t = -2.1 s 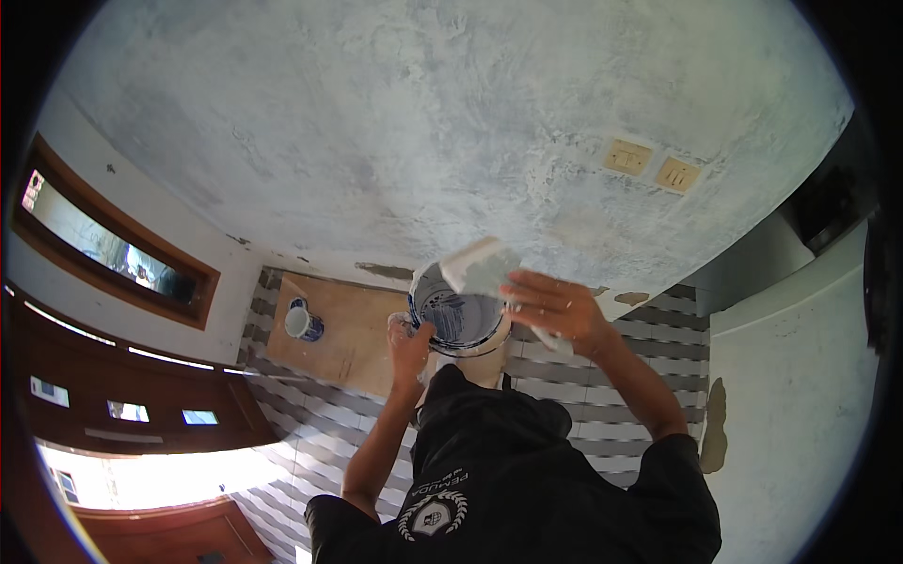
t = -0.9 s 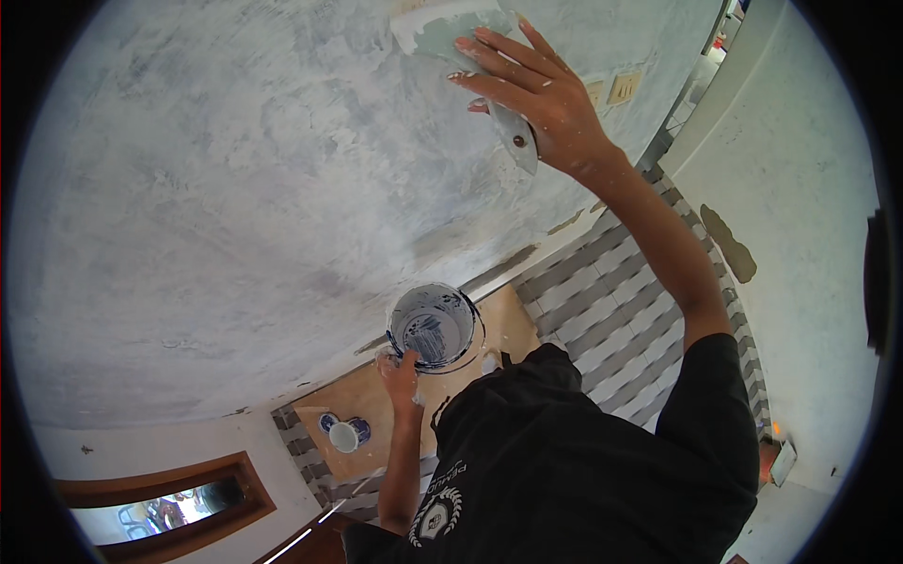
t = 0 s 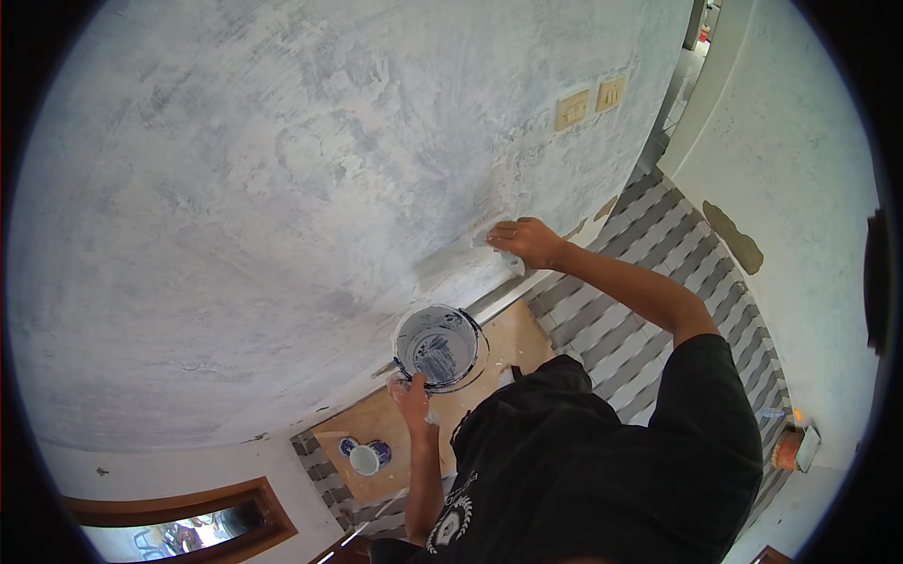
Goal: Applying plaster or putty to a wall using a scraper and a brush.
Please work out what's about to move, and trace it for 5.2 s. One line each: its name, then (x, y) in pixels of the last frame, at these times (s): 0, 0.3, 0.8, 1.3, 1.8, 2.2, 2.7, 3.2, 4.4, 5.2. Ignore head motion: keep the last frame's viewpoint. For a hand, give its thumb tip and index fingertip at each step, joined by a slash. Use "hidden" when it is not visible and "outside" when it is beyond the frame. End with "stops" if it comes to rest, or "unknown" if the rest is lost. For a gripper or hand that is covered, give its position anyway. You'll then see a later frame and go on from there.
wide gray-green paintbrush: (499, 243) (494, 209) (458, 44) (468, 241) (419, 144) outside (446, 202) (438, 353) (447, 348) (435, 356)
white and blue paint bucket with handle: (437, 347) (432, 351) (423, 352) (422, 351) (424, 358) (424, 363) (425, 361) (425, 371) (436, 363) (428, 368)
left hand: (419, 378)/(412, 379) (415, 379)/(405, 379) (405, 381)/(396, 379) (405, 381)/(397, 377) (409, 386)/(402, 394) (412, 394)/(403, 401) (412, 392)/(400, 392) (419, 398)/(410, 400) (442, 387)/(424, 388) (435, 392)/(419, 392)
right hand: (510, 253)/(492, 242) (510, 219)/(486, 208) (401, 42)/outside (482, 251)/(462, 241) (432, 147)/(393, 139) outside (443, 202)/(440, 196) (443, 341)/(440, 337) (452, 340)/(451, 340) (430, 361)/(426, 355)

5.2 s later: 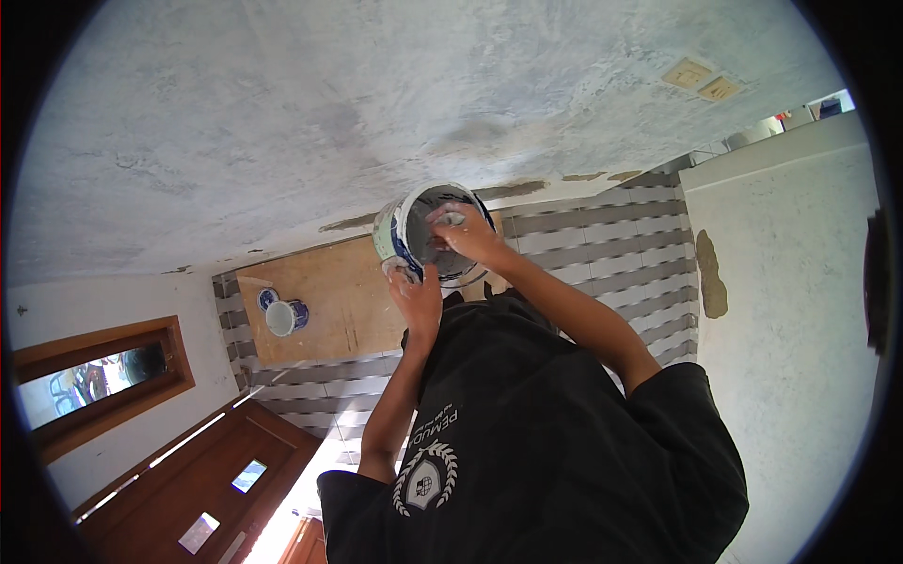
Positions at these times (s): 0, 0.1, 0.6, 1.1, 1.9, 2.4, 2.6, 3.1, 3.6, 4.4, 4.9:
wide gray-green paintbrush: (443, 224) (435, 229) (496, 213) (499, 231) (620, 124) (663, 84) (657, 89) (610, 116) (733, 36) (607, 106) (720, 65)
white and blue paint bucket with handle: (430, 235) (427, 235) (435, 229) (445, 222) (429, 211) (437, 209) (442, 212) (431, 217) (442, 220) (421, 223) (430, 220)
left hand: (429, 266)/(408, 259) (422, 267)/(403, 262) (424, 263)/(405, 261) (425, 254)/(407, 252) (397, 240)/(382, 236) (402, 234)/(389, 232) (408, 236)/(393, 230) (398, 243)/(384, 235) (407, 245)/(392, 238) (385, 245)/(370, 237) (395, 245)/(379, 239)
right hand: (436, 228)/(433, 219) (448, 224)/(443, 218) (540, 202)/(523, 197) (534, 220)/(516, 222) (637, 143)/(630, 132) (682, 110)/(670, 94) (668, 113)/(660, 96) (621, 122)/(615, 118) (747, 70)/(737, 51) (619, 109)/(614, 106) (737, 91)/(726, 72)

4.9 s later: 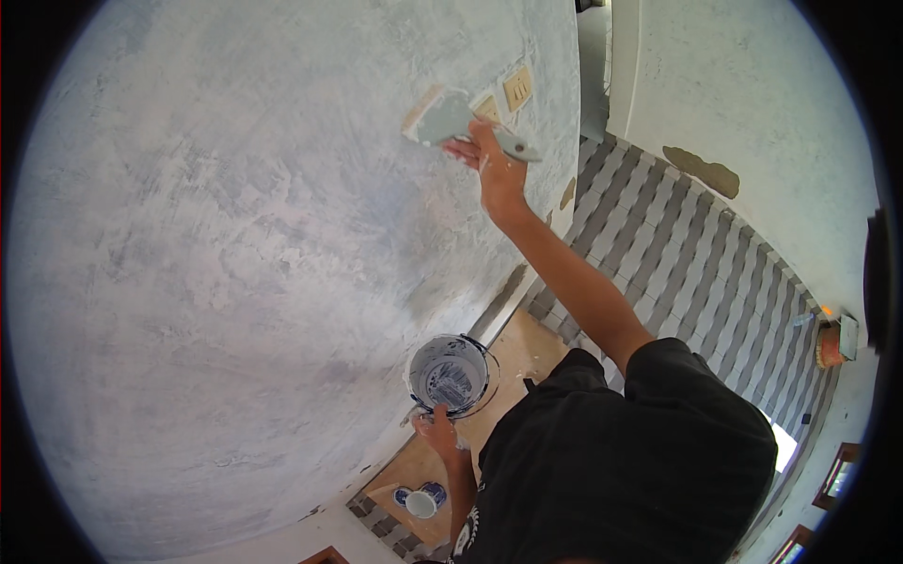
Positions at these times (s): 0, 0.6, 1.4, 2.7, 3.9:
wide gray-green paintbrush: (456, 123) (457, 118) (456, 144) (445, 364) (433, 373)
right hand: (477, 124)/(467, 115) (476, 127)/(471, 119) (480, 144)/(468, 136) (477, 366)/(452, 356) (451, 378)/(446, 366)

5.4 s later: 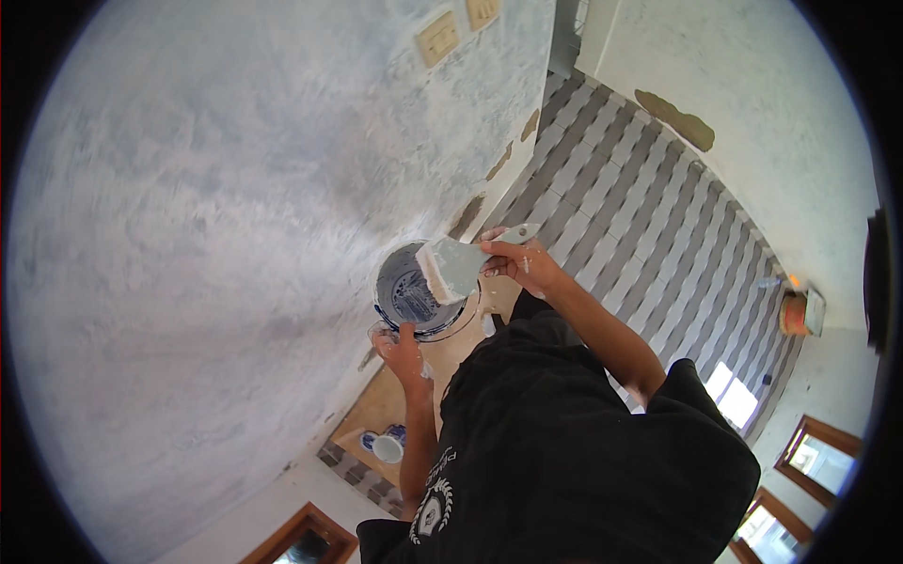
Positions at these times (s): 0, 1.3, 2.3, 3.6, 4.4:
wide gray-green paintbrush: (464, 264) (491, 113) (474, 102) (516, 68) (528, 64)
white and blue paint bucket with handle: (420, 289) (430, 260) (426, 265) (436, 252) (435, 249)
left hand: (408, 323)/(394, 324) (413, 290)/(395, 287) (409, 297)/(388, 294) (418, 284)/(392, 275) (414, 281)/(393, 272)
right hand: (491, 241)/(482, 239) (511, 113)/(502, 110) (498, 109)/(488, 104) (535, 76)/(528, 75) (545, 67)/(537, 64)

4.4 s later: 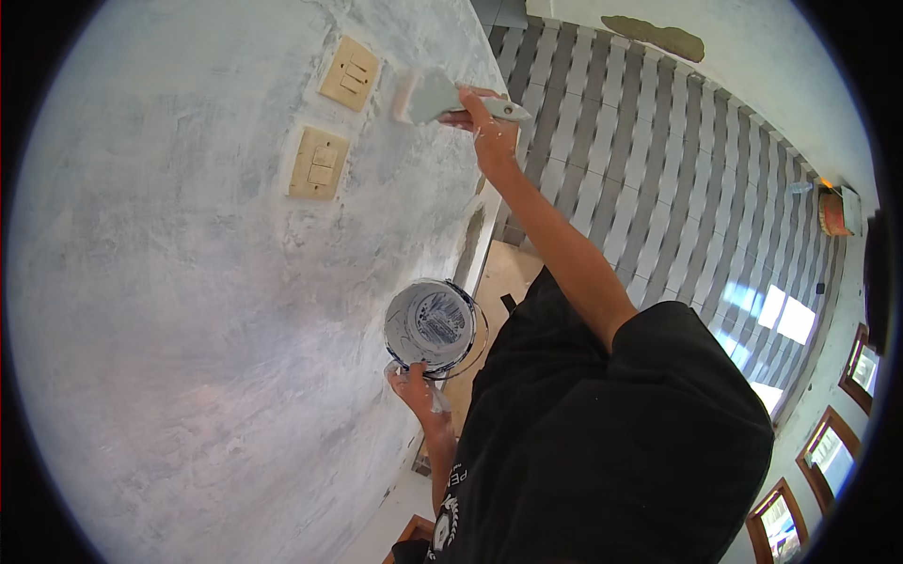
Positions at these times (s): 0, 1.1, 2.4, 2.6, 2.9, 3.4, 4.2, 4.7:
wide gray-green paintbrush: (443, 99) (436, 99) (428, 94) (441, 89) (440, 94) (429, 98) (448, 116) (417, 153)
right hand: (463, 94)/(454, 90) (459, 96)/(452, 93) (456, 90)/(448, 86) (460, 89)/(453, 85) (465, 89)/(457, 84) (456, 93)/(447, 88) (467, 108)/(458, 106) (442, 152)/(434, 146)

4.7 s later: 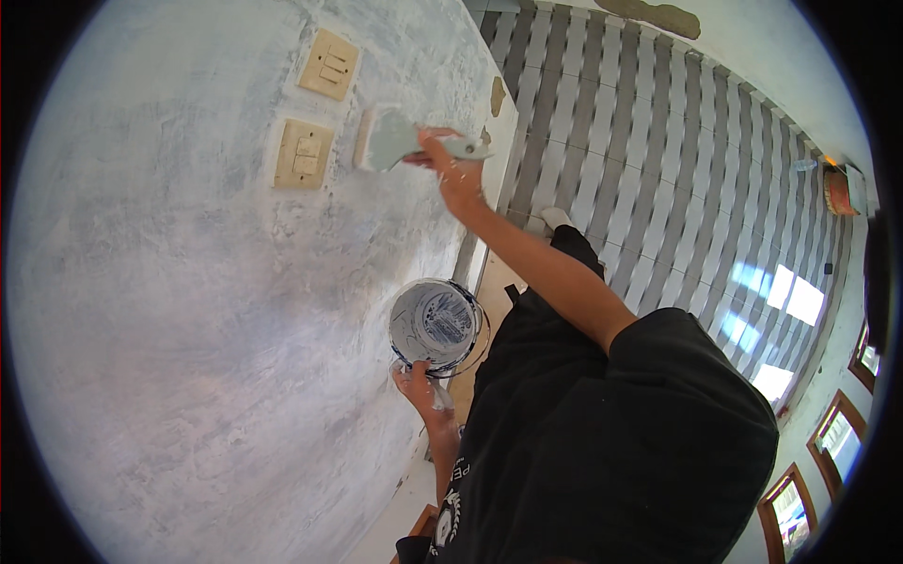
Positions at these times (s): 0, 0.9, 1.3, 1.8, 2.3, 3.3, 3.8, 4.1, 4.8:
wide gray-green paintbrush: (404, 141) (405, 158) (400, 134) (411, 127) (407, 118) (431, 154) (437, 181) (375, 216) (377, 203)
white and blue paint bucket with handle: (433, 324) (428, 344) (430, 337) (431, 330) (430, 329) (430, 336) (431, 336) (431, 341) (430, 370)
left hand: (423, 362)/(404, 356) (418, 379)/(401, 370) (418, 372)/(402, 365) (419, 365)/(401, 358) (419, 365)/(400, 358) (419, 373)/(403, 364) (422, 371)/(406, 367) (422, 374)/(408, 370) (425, 402)/(409, 398)
right hand: (428, 138)/(421, 133) (423, 154)/(417, 148) (420, 133)/(415, 129) (431, 116)/(424, 112) (433, 113)/(426, 109) (439, 149)/(435, 144) (447, 178)/(443, 172) (392, 215)/(384, 202) (395, 200)/(390, 195)

